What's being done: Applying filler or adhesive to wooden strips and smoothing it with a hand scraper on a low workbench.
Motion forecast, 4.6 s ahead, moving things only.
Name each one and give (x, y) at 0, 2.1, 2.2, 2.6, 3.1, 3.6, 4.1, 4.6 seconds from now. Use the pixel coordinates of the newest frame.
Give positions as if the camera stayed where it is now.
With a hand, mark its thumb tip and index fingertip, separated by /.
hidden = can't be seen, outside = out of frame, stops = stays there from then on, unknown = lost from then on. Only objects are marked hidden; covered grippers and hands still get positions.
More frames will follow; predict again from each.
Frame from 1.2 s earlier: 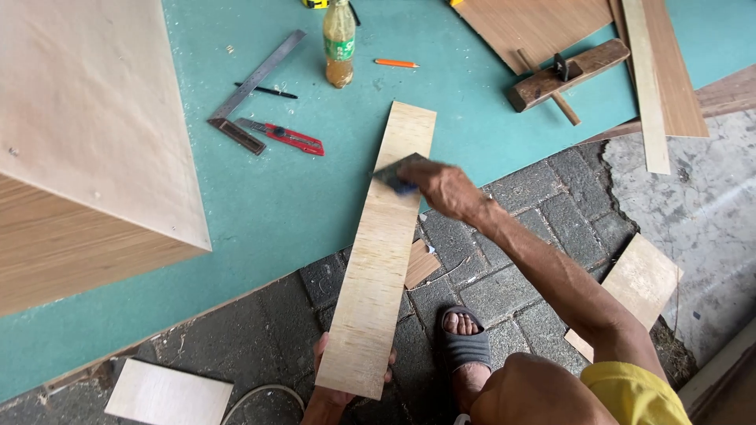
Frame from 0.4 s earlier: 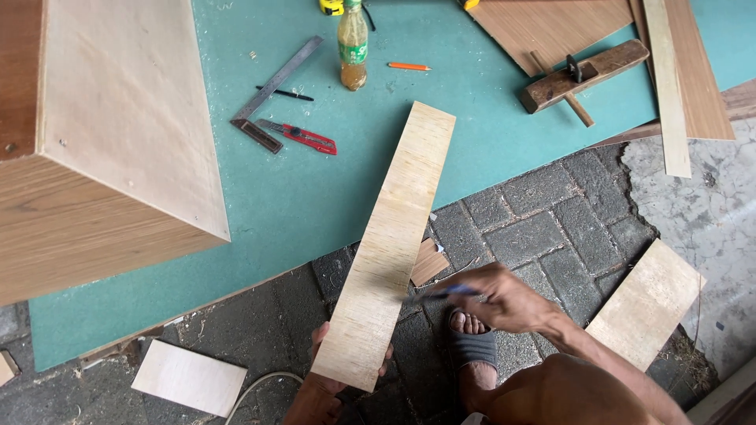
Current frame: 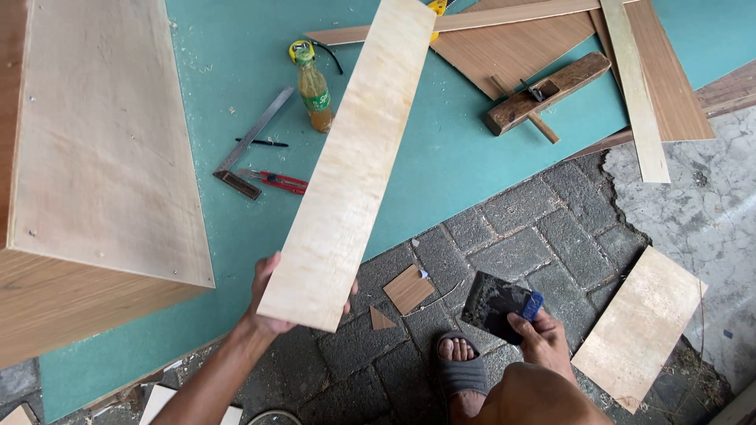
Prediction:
long pale plywood strip: (352, 163) hidden hidden hidden (456, 111) stops
scraper with blue grip: (500, 307) hidden hidden hidden (530, 305) (640, 301) hidden hidden
short pale plywood piece: (163, 406) (163, 406) (163, 406) (163, 406) (184, 417) (238, 413) (474, 249) (387, 231)
left hand: (275, 254)/(346, 246) (379, 332)/(374, 307) (404, 341)/(382, 311) (373, 342)/(366, 351) (220, 400)/outside outside/(219, 414) (455, 249)/(454, 252) (366, 216)/(360, 234)

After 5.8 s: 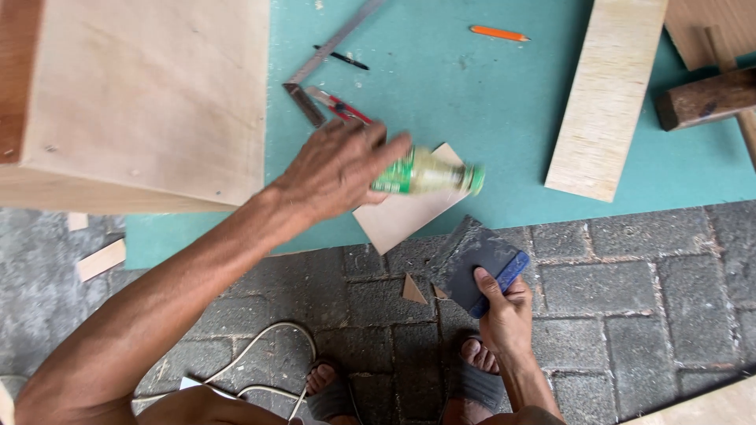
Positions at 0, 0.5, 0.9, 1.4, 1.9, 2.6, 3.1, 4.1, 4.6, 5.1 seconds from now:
scraper with blue grip: (477, 264) (435, 266) (427, 274) (414, 269) (430, 273) (575, 263) (533, 272) (374, 227) (384, 229) (383, 281)
short pale plywood piece: (411, 203) (411, 203) (411, 203) (411, 203) (411, 203) (411, 203) (422, 219) (381, 231) (378, 231) (375, 231)
Sprite bottle of glue: (408, 172) (318, 241) (309, 249) (297, 253) (362, 216) (422, 73) (423, 83) stops
left hand: (383, 203)/(405, 138) (295, 230)/(323, 219) (286, 241)/(314, 231) (273, 247)/(301, 230) (361, 248)/(354, 213) (443, 99)/(418, 74) (399, 261)/(412, 198) (371, 265)/(353, 189) (370, 268)/(352, 190) (367, 276)/(352, 195)
right hand: (481, 272)/(485, 256) (439, 270)/(440, 262) (433, 275)/(431, 265) (418, 284)/(414, 278) (442, 288)/(432, 270) (577, 279)/(580, 271) (532, 288)/(540, 267) (386, 238)/(366, 224) (390, 237)/(376, 227) (405, 283)/(393, 279)

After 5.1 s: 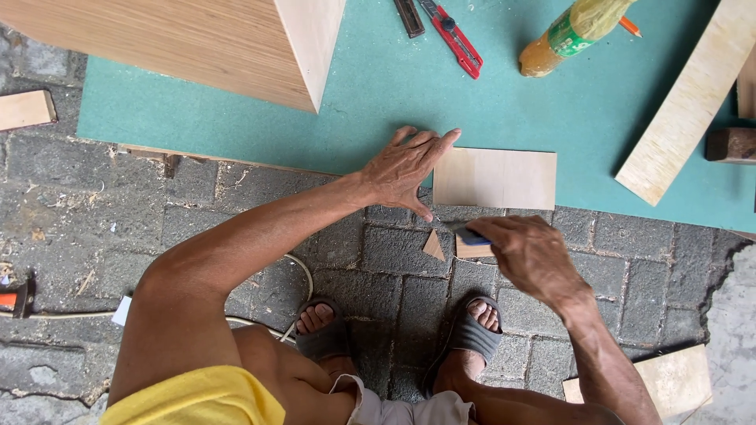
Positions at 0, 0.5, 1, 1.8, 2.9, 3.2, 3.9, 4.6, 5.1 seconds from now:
scraper with blue grip: (463, 233) (500, 170) (536, 211) (540, 192) (591, 208) (594, 205) (556, 195) (555, 212) (578, 206)
short pale plywood piece: (495, 178) (495, 176) (495, 182) (495, 180) (524, 217) (536, 228) (523, 228) (526, 224) (532, 224)
left hand: (429, 223)/(456, 131) (436, 204)/(456, 133) (430, 204)/(460, 134) (432, 203)/(461, 134) (453, 210)/(496, 220) (494, 236)/(545, 245) (486, 254)/(519, 243) (488, 247)/(527, 241) (492, 244)/(531, 241)
right hand: (493, 240)/(474, 233) (507, 188)/(489, 165) (547, 229)/(532, 209) (548, 200)/(532, 193) (595, 210)/(594, 209) (597, 215)/(591, 206) (561, 215)/(556, 186) (570, 228)/(557, 204) (594, 220)/(578, 204)

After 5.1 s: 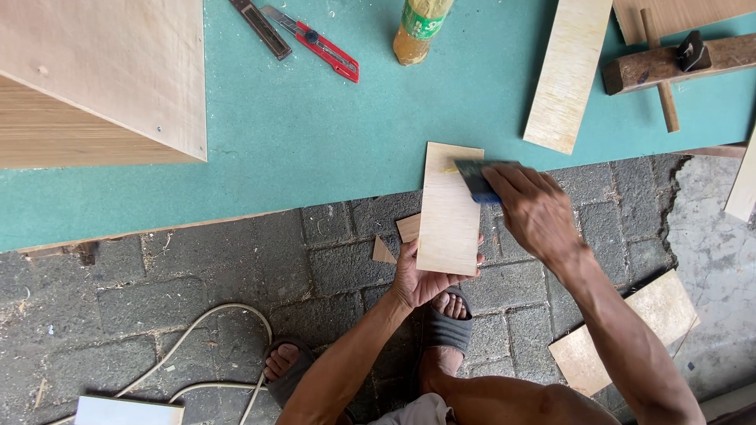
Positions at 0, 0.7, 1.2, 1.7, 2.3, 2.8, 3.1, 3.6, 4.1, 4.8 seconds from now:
scraper with blue grip: (484, 179) (474, 248) (499, 294) (444, 165) (440, 160) (447, 214) (452, 208) (442, 253) (457, 255) (443, 175)
short pale plywood piece: (451, 209) (456, 205) (454, 204) (449, 209) (444, 209) (445, 203) (443, 200) (438, 192) (439, 193) (430, 201)
left hand: (418, 240)/(458, 225) (423, 232)/(446, 230) (423, 225)/(460, 214) (421, 239)/(458, 221) (418, 236)/(453, 221) (416, 234)/(454, 221) (413, 230)/(454, 218) (409, 222)/(436, 207) (410, 221)/(441, 205) (398, 232)/(439, 217)
right hand: (503, 189)/(484, 177) (492, 252)/(481, 255) (506, 299)/(486, 296) (461, 183)/(450, 162) (456, 170)/(446, 165) (467, 222)/(453, 214) (473, 217)/(460, 209) (459, 262)/(445, 258) (479, 271)/(466, 259) (462, 187)/(447, 171)

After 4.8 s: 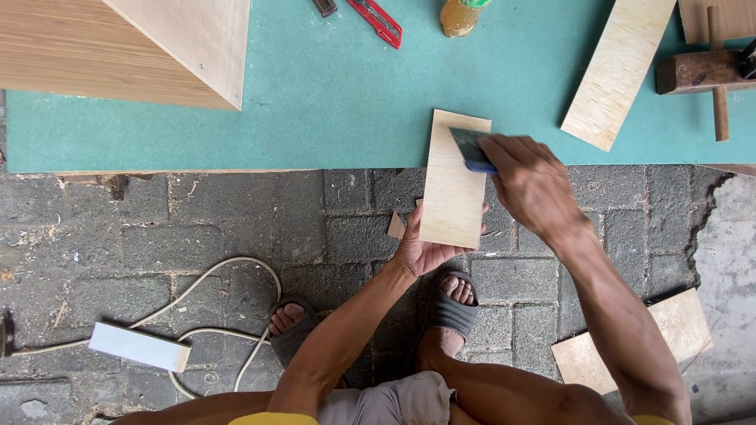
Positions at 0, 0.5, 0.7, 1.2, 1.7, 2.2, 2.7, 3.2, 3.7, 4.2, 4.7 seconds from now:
scraper with blue grip: (475, 150) (463, 219) (453, 227) (466, 217) (456, 242) (506, 301) (568, 290) (593, 252) (594, 283) (627, 303) (589, 352)
short pale plywood piece: (456, 178) (453, 176) (451, 170) (448, 171) (437, 170) (452, 160) (491, 144) (489, 139) stops
left hand: (419, 204)/(462, 197) (418, 202)/(451, 195) (420, 201)/(447, 192) (419, 199)/(446, 187) (404, 197)/(434, 188) (419, 189)/(469, 168) (452, 181)/(479, 182) (424, 180)/(465, 180) (516, 284)/(527, 251) (438, 271)/(449, 259) (468, 307)/(454, 291)
right hand: (492, 164)/(479, 147) (479, 231)/(463, 219) (468, 235)/(448, 226) (482, 226)/(461, 221) (468, 259)/(450, 247) (522, 323)/(500, 295) (573, 300)/(572, 301) (602, 267)/(609, 255) (600, 294)/(606, 290) (639, 315)/(634, 302) (601, 364)/(579, 353)

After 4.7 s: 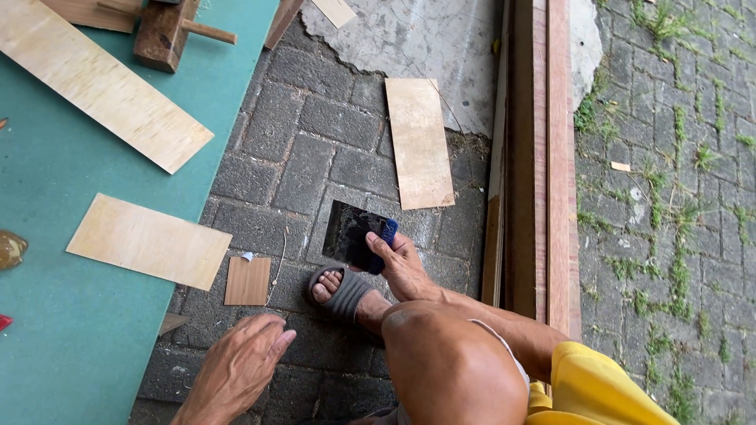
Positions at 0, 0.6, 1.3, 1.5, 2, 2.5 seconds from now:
scraper with blue grip: (359, 237) (398, 251) (421, 223) (423, 223) (452, 175) (473, 178)
wide stained plywood piece: (419, 143) (419, 143) (419, 143) (419, 143) (419, 143) (400, 109)
left hand: (291, 334)/(284, 332) (300, 371)/(299, 352) (364, 344)/(371, 300) (351, 321)/(344, 280) (410, 185)/(389, 177) (380, 183)/(375, 163)
right hand: (368, 235)/(361, 242) (408, 257)/(415, 258) (429, 225)/(421, 236) (433, 221)/(421, 229) (465, 168)/(459, 171) (489, 170)/(483, 172)

